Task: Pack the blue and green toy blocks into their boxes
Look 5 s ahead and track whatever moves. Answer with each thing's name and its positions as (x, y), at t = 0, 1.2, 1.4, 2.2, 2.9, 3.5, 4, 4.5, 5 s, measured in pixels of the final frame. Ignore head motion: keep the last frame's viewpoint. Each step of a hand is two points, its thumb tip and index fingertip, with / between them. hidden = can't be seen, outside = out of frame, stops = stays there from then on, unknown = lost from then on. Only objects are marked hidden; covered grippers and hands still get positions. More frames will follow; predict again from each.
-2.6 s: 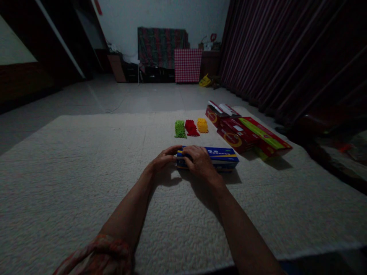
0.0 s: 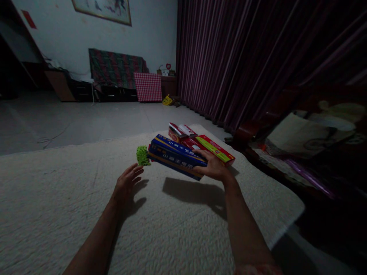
long blue cardboard box: (179, 158) (218, 142) stops
red cardboard box: (192, 144) (192, 144) (192, 144) (188, 150) (185, 151) (142, 180) (129, 186) (137, 181) (137, 181)
left hand: (136, 169)/(138, 164) (143, 174)/(143, 170) (143, 175)/(142, 170) (138, 170)/(136, 167) (137, 169)/(136, 168) (129, 177)/(133, 169) (120, 189)/(123, 173) (122, 189)/(126, 170) (120, 190)/(124, 172)
right hand: (194, 167)/(191, 151) (223, 147)/(227, 140) (223, 147)/(228, 140) (188, 153)/(191, 142) (188, 155)/(191, 145) (150, 188)/(146, 170) (157, 188)/(149, 174) (161, 186)/(153, 175) (160, 185)/(149, 173)

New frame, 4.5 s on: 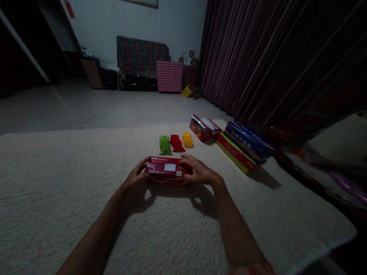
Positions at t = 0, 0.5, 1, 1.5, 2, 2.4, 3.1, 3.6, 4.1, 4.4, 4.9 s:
left hand: (149, 174)/(151, 157) (146, 175)/(149, 159) (146, 176)/(149, 160) (148, 177)/(152, 161) (151, 177)/(151, 159) (151, 178)/(152, 159) (151, 178)/(152, 159) (153, 170)/(153, 159) (153, 171)/(152, 158) (151, 172)/(149, 155) (150, 174)/(145, 152)
right hand: (184, 177)/(176, 165) (183, 176)/(173, 163) (182, 176)/(175, 162) (181, 175)/(172, 163) (179, 175)/(170, 166) (180, 172)/(171, 163) (167, 173)/(158, 162) unknown

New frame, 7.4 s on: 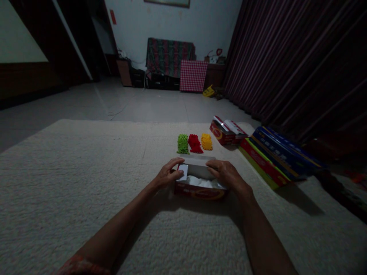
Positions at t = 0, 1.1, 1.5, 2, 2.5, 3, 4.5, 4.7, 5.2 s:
green toy block: (182, 150) (182, 150) (184, 150) (183, 149) (184, 148) (196, 150) (193, 159) stops
left hand: (182, 173)/(185, 163) (183, 151)/(180, 140) (183, 152)/(180, 140) (180, 153)/(180, 144) (181, 152)/(181, 147) (193, 154)/(191, 151) (198, 161)/(196, 148) stops
right hand: (209, 169)/(204, 167) (213, 169)/(208, 167) (213, 169)/(208, 167) (213, 169)/(208, 166) (213, 168)/(208, 166) (210, 162)/(206, 155) (196, 166)/(188, 153) (197, 169)/(190, 158) (196, 168)/(192, 160)

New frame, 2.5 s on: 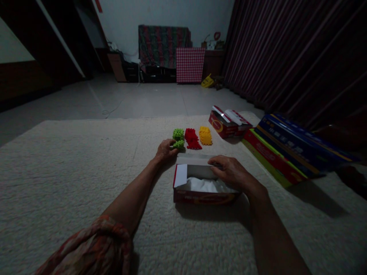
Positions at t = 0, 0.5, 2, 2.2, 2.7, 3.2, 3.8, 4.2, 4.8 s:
red cardboard box: (206, 186) (204, 189) stops
green toy block: (178, 144) (190, 149) (186, 160) (187, 161) (189, 160) (203, 176) (200, 184) (187, 188) (181, 193)
left hand: (177, 149)/(177, 144) (187, 152)/(185, 149) (193, 161)/(192, 145) (194, 162)/(190, 143) (194, 160)/(193, 144) (188, 170)/(186, 149) (185, 186)/(190, 158) (164, 178)/(177, 167) (168, 179)/(177, 167)
right hand: (212, 167)/(207, 165) (208, 161)/(204, 152) (192, 167)/(181, 151) (194, 170)/(184, 157) (192, 169)/(186, 159) (204, 184)/(196, 167) (202, 193)/(198, 183) (186, 197)/(185, 182) (179, 200)/(174, 181)

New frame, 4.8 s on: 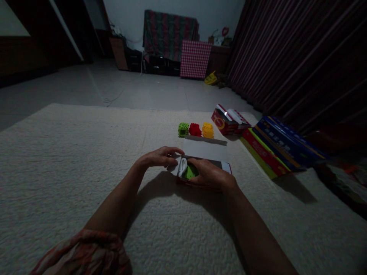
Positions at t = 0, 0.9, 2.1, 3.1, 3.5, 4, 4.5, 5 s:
left hand: (177, 164)/(184, 156) (178, 163)/(184, 156) (178, 163)/(184, 156) (178, 163)/(184, 156) (177, 162)/(184, 156) (178, 136)/(177, 135) unknown
right hand: (186, 181)/(182, 167) (200, 177)/(198, 173) (197, 169)/(197, 169) (193, 171)/(195, 171) (196, 169)/(197, 170) (216, 154)/(216, 149) (216, 157)/(215, 151) (215, 157)/(215, 151)

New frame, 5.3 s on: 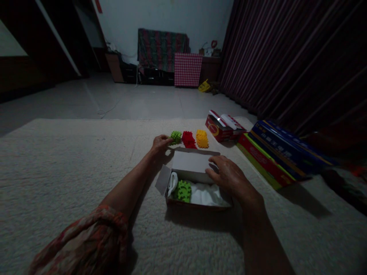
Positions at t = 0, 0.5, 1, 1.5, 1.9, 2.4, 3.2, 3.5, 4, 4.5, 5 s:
green toy block: (175, 139) (184, 143) (190, 159) (210, 181) (205, 188) (206, 190) (202, 194) (199, 193) (199, 193) (199, 194) (205, 196)
left hand: (174, 140)/(171, 140) (183, 144)/(178, 144) (190, 155)/(184, 156) (183, 156)/(182, 153) (182, 162)/(183, 152) (183, 164)/(185, 156) (179, 159)/(180, 151) (178, 166)/(181, 156) stops
right hand: (209, 169)/(207, 162) (197, 163)/(196, 140) (192, 169)/(187, 148) (209, 191)/(203, 174) (205, 197)/(200, 182) (207, 199)/(202, 185) (203, 193)/(203, 194) (200, 197)/(200, 194) (201, 196)/(197, 191) (205, 196)/(201, 198) (205, 167)/(201, 163)

